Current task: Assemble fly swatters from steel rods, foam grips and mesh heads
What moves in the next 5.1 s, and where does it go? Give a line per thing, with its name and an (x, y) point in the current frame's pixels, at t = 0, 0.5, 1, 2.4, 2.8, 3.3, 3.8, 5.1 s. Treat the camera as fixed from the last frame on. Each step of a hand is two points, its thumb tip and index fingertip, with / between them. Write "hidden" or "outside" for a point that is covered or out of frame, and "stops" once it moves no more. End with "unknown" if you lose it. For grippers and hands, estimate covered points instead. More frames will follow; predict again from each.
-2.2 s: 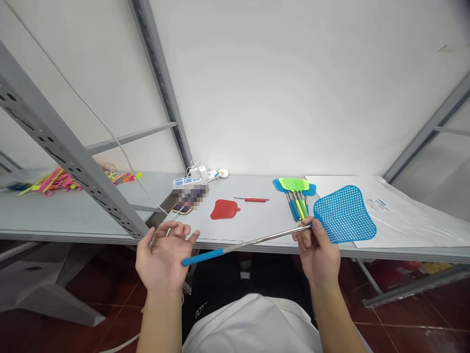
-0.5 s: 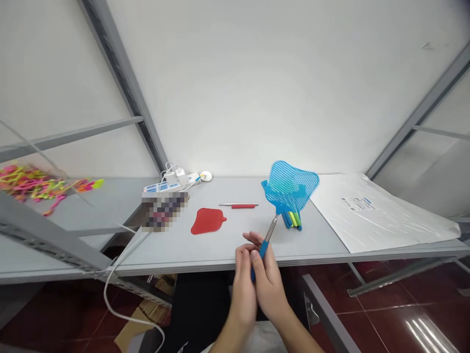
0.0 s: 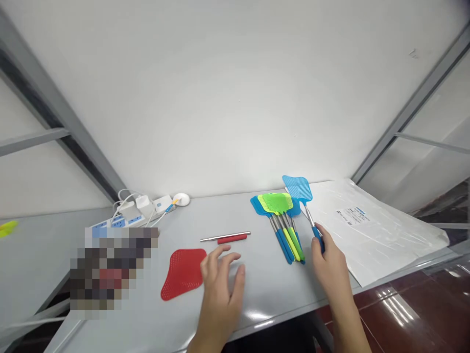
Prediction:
blue fly swatter: (305, 205) (290, 211) (291, 212) stops
red foam grip: (232, 239) (232, 239) (232, 239) (237, 271) (230, 276) outside outside outside
telescopic steel rod: (225, 236) (225, 236) (225, 236) (241, 266) (240, 283) (279, 328) outside outside
left hand: (240, 270)/(242, 262) (226, 264)/(231, 264) (222, 263)/(227, 264) (218, 283)/(224, 287) (236, 293)/(227, 279) outside outside outside
right hand: (315, 238)/(315, 225) (301, 231)/(298, 227) (303, 236)/(298, 232) (224, 251)/(232, 260) (222, 261)/(227, 278) (287, 322)/(274, 334) outside outside

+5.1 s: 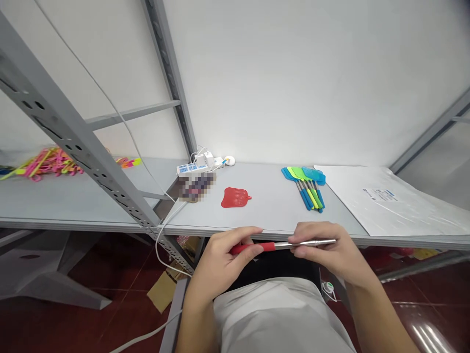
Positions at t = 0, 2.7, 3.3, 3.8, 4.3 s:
red mesh swatter head: (235, 197) (301, 184) (316, 193) stops
red foam grip: (253, 248) (253, 208) (265, 212) stops
telescopic steel rod: (301, 244) (271, 201) (284, 207) stops
left hand: (258, 247)/(263, 236) (258, 209)/(264, 204) (267, 214)/(273, 211) stops
right hand: (293, 252)/(288, 246) (309, 185)/(307, 186) (322, 196)/(318, 201) stops

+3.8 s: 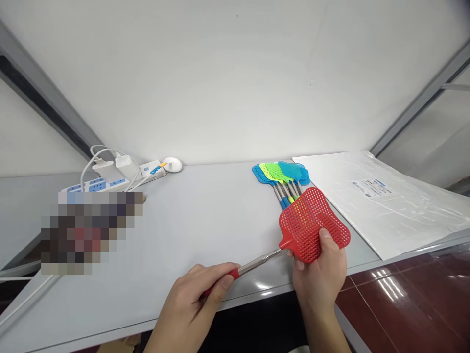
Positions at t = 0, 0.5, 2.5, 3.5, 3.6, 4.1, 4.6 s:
red mesh swatter head: (312, 225) (309, 224) hidden (261, 311) (295, 286) (407, 304) (399, 259)
red foam grip: (222, 280) (221, 281) outside outside outside outside outside
telescopic steel rod: (259, 260) (259, 260) outside (168, 331) (176, 319) (256, 307) (248, 292)
left hand: (229, 278)/(240, 267) (228, 279)/(239, 266) outside outside/(127, 351) outside (165, 341)/(197, 344) (159, 329)/outside
right hand: (318, 227)/(316, 237) (317, 225)/(315, 237) (256, 331)/outside (239, 273)/(244, 297) (268, 254)/(274, 275) (259, 282)/(259, 316) (283, 258)/(286, 288)

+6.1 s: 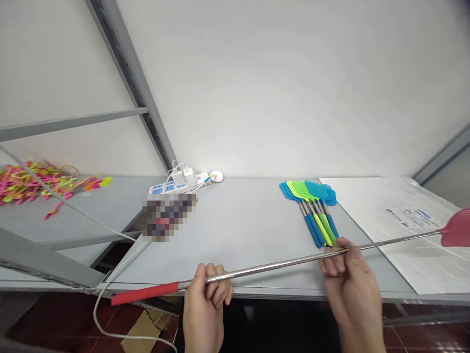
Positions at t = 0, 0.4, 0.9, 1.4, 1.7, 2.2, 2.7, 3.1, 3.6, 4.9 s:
red mesh swatter head: (459, 229) (424, 242) hidden hidden hidden hidden hidden (364, 192) (354, 199) (331, 232)
red foam grip: (145, 293) (165, 250) (152, 217) (159, 226) (170, 231) (193, 237) (220, 242) (180, 242) (180, 252) (212, 243)
telescopic steel rod: (310, 258) (305, 250) (302, 223) (286, 220) (285, 223) (292, 226) (303, 227) (292, 227) (290, 234) (272, 241)
left hand: (205, 262)/(209, 298) (198, 243)/(222, 254) (175, 215)/(181, 226) (152, 236)/(159, 231) (153, 234)/(161, 235) (178, 227)/(179, 246) (192, 227)/(198, 254) (154, 240)/(152, 258) (143, 245)/(154, 271) (186, 229)/(196, 252)
right hand: (346, 245)/(334, 244) (302, 247)/(288, 253) (347, 216)/(333, 222) (342, 205)/(330, 212) (346, 213)/(335, 214) (316, 211)/(307, 221) (304, 214)/(289, 230) (325, 212)/(324, 224) (322, 217)/(316, 233) (272, 221)/(246, 225)

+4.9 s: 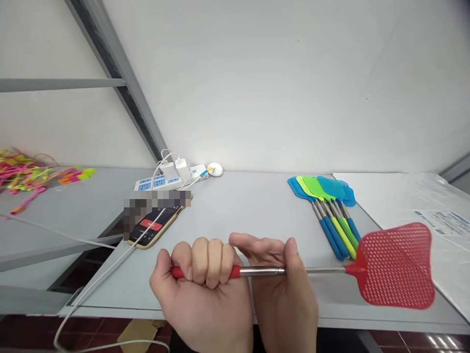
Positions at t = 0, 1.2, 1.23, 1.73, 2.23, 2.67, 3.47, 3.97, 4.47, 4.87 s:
red mesh swatter head: (394, 266) (366, 219) (373, 217) (348, 179) (322, 185) (323, 184) (251, 191) (217, 206) (212, 190) (213, 190)
red foam grip: (206, 273) (257, 257) (269, 253) (375, 250) (352, 232) hidden hidden hidden hidden hidden
telescopic steel rod: (294, 271) (303, 238) (311, 235) (362, 206) (335, 203) (245, 182) stops
bunch of blue and green fly swatters: (325, 209) (325, 209) (325, 209) (325, 209) (325, 209) (325, 209) (271, 207) (254, 211) (243, 190) (240, 192)
left hand: (168, 248)/(182, 284) (222, 237)/(245, 272) (235, 233)/(259, 267) (307, 249)/(310, 245) (293, 251)/(294, 246) (294, 253)/(296, 247) (309, 240)/(303, 235) (271, 228)/(266, 193) (246, 196)/(246, 180) (246, 199)/(243, 184)
right hand: (292, 237)/(257, 246) (311, 230)/(290, 213) (313, 229)/(294, 213) (363, 215)/(360, 214) (339, 208)/(338, 211) (334, 206)/(350, 209) (280, 217)/(280, 202) (265, 220)/(256, 207) (250, 200)/(246, 191) (250, 202)/(248, 183)

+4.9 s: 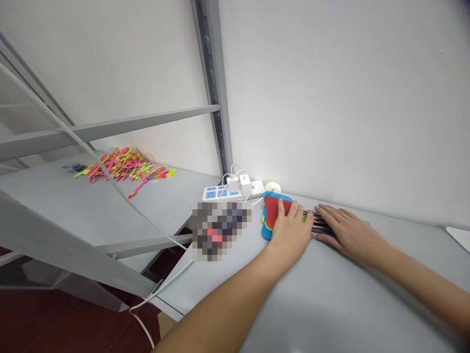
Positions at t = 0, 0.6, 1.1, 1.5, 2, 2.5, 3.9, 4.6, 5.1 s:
red mesh swatter head: (275, 210) (280, 208) (280, 208) (273, 206) (267, 200) (285, 216) (274, 301) (241, 247) (244, 255)
red foam grip: hidden (339, 212) (339, 212) (341, 213) (335, 212) (414, 239) hidden (444, 332) hidden
telescopic steel rod: (312, 209) (312, 209) (312, 209) (317, 209) (309, 208) (360, 235) hidden (355, 297) (348, 294)
left hand: (314, 231)/(310, 211) (365, 289)/(355, 254) (362, 287)/(363, 264) (321, 220)/(322, 218) (305, 207)/(302, 211) (352, 235)/(346, 237) (303, 329)/(298, 312) (263, 278)/(278, 281) (336, 305)/(331, 290)
right hand: (317, 236)/(314, 210) (353, 292)/(348, 251) (363, 289)/(351, 250) (363, 289)/(351, 250) unknown

